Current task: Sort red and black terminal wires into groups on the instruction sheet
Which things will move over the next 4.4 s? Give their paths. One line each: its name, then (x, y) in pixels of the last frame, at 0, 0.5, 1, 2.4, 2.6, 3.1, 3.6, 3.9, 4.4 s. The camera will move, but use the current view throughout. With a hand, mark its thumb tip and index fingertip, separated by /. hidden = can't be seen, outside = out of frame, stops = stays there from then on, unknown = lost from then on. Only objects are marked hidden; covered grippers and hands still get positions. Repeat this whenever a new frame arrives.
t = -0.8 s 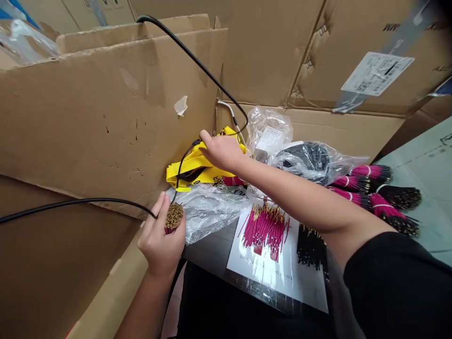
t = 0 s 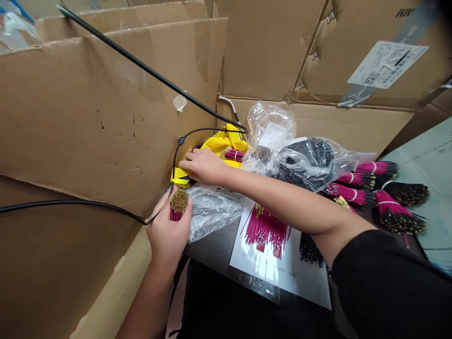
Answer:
banded bundle of red and black wires: (178, 205) (183, 198) (174, 222) (287, 221) (285, 218) (289, 222) (289, 223) (288, 223) (283, 214)
yellow fabric bag: (218, 151) (216, 153) (212, 155) stops
left hand: (189, 201)/(179, 187) (190, 196)/(185, 194) (182, 217)/(176, 206) (292, 240)/(295, 200) (295, 236)/(295, 202) (301, 236)/(307, 213) (309, 241)/(302, 226) (301, 237)/(297, 233) (294, 230)/(292, 221)
right hand: (190, 172)/(182, 167) (221, 144)/(212, 144) (184, 170)/(178, 171) (298, 228)/(301, 234) (297, 224)/(298, 231) (314, 225)/(313, 232) (308, 227)/(307, 234) (309, 228)/(307, 233) (321, 220)/(317, 221)

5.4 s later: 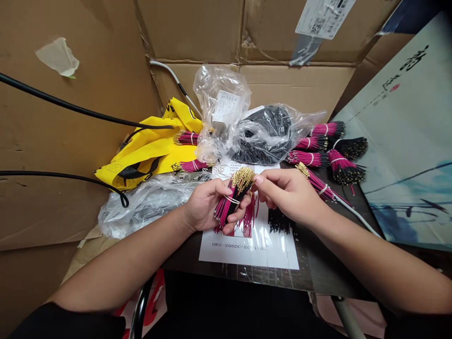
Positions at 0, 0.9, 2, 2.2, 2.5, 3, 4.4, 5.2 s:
small bunch of black wires: hidden hidden (254, 188) (255, 187) (254, 184) (255, 188) (252, 194) (264, 191)
left hand: (231, 191)/(246, 193) (255, 204)/(247, 193) (253, 199)/(250, 186) (252, 199)/(250, 187) (249, 197)/(248, 186) (246, 196)/(245, 189) (248, 198)/(245, 186) (252, 200)/(251, 192)
right hand: (252, 180)/(257, 198) (246, 185)/(253, 196) (250, 189)/(256, 194) (251, 186)/(259, 190) (253, 185)/(261, 187) (260, 188)/(256, 190) (250, 198)/(260, 199) (279, 189)/(282, 195)

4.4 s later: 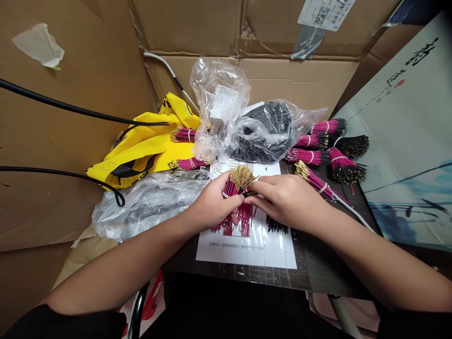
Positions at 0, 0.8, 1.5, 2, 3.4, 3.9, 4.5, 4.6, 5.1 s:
banded bundle of red and black wires: (233, 190) (237, 191) (233, 186) (235, 189) (237, 196) stops
small bunch of black wires: (250, 194) (262, 191) (283, 208) (282, 210) hidden hidden hidden hidden hidden
black terminal wire: hidden hidden hidden hidden (265, 191) (293, 200) hidden hidden hidden
left hand: (246, 198)/(243, 186) (250, 200)/(249, 192) (248, 195)/(244, 183) (247, 199)/(241, 189) (247, 208)/(243, 200) (247, 212)/(245, 205) (255, 206)/(254, 201) (254, 205)/(251, 201) (252, 203)/(245, 204)
right hand: (248, 198)/(258, 199) (278, 189)/(280, 195) (286, 198)/(288, 201) (296, 186)/(284, 183) (279, 183)/(278, 187) (292, 191)/(299, 198) (254, 199)/(257, 207) (257, 199)/(256, 205) (259, 201)/(255, 202)

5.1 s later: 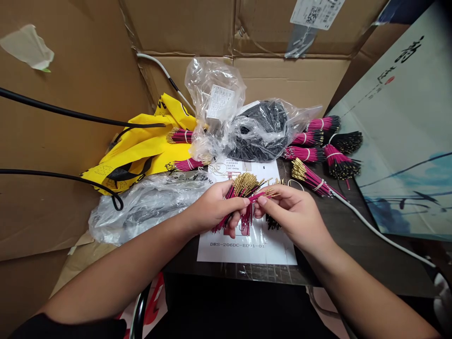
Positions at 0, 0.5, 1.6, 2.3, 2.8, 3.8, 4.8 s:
banded bundle of red and black wires: (237, 196) (235, 195) (219, 181) (227, 192) (228, 196) (228, 188) (227, 187)
small bunch of red wires: (256, 197) (255, 196) (247, 210) (245, 210) hidden hidden hidden
left hand: (251, 201)/(244, 203) (250, 199)/(244, 202) (237, 177)/(227, 180) (239, 190)/(243, 191) (236, 193)/(243, 196) (241, 185)/(240, 192) (238, 182)/(238, 185)
right hand: (258, 199)/(255, 200) (259, 201)/(255, 202) (247, 204)/(256, 210) (253, 166)/(250, 175) (246, 182)/(258, 196) (242, 185)/(251, 193) (240, 192)/(246, 192)

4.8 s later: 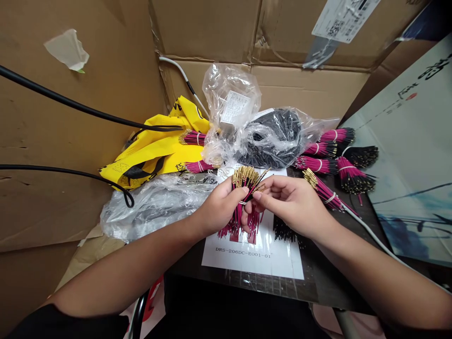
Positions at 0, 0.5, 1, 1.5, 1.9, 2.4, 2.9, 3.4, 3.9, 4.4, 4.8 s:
banded bundle of red and black wires: (239, 193) (240, 194) (241, 195) (243, 193) (243, 194) (241, 192) (239, 190) (236, 184) (230, 181) (226, 178) (223, 175)
small bunch of black wires: (250, 195) (251, 196) (257, 193) (263, 189) (274, 188) (293, 219) (291, 223) hidden hidden hidden hidden
red terminal wire: hidden hidden hidden hidden (275, 178) (286, 199) (295, 214) (298, 205) (291, 197) (295, 192) (246, 202)
black terminal wire: hidden hidden hidden hidden hidden (270, 178) (267, 175) (260, 166) (252, 159) (244, 156) (238, 148)
left hand: (250, 189)/(250, 192) (252, 190)/(249, 193) (254, 192)/(252, 202) (259, 193)/(250, 197) (263, 199)/(250, 201) (260, 197)/(246, 202) (257, 194)/(243, 199) (255, 186)/(239, 194) (251, 180)/(235, 188) (248, 176)/(232, 185) (242, 171)/(228, 182)
right hand: (253, 200)/(259, 200) (250, 198)/(259, 206) (259, 192)/(266, 195) (264, 187)/(269, 191) (290, 179)/(291, 181) (298, 207)/(302, 213) (292, 203)/(303, 209) (300, 187)/(304, 197) (296, 183)/(296, 193) (299, 177)/(303, 190) (250, 186)/(270, 204)

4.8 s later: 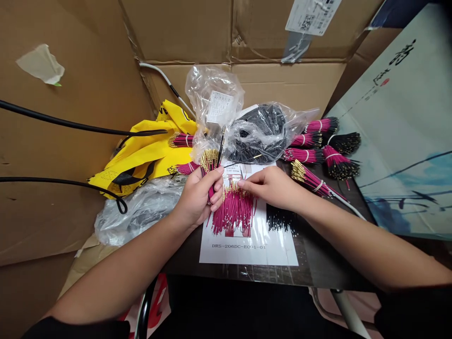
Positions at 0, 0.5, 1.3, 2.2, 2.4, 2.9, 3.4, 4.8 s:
banded bundle of red and black wires: (210, 174) (212, 177) (213, 178) (227, 191) (230, 196) (232, 200) stops
black terminal wire: (221, 147) (224, 150) (225, 154) (252, 172) (254, 183) (253, 193) (289, 181) hidden
left hand: (227, 169)/(216, 181) (230, 170)/(218, 181) (231, 171)/(219, 182) (247, 191)/(235, 196) (242, 195)/(244, 197) (242, 199)/(245, 200) (239, 196)/(245, 197) (239, 194)/(239, 217)
right hand: (238, 183)/(260, 198) (251, 174)/(245, 175) (274, 172)/(268, 177) (293, 183)/(284, 187) (285, 189)/(277, 184) (259, 187)/(264, 188) (287, 183)/(290, 185) (259, 193)/(250, 195)

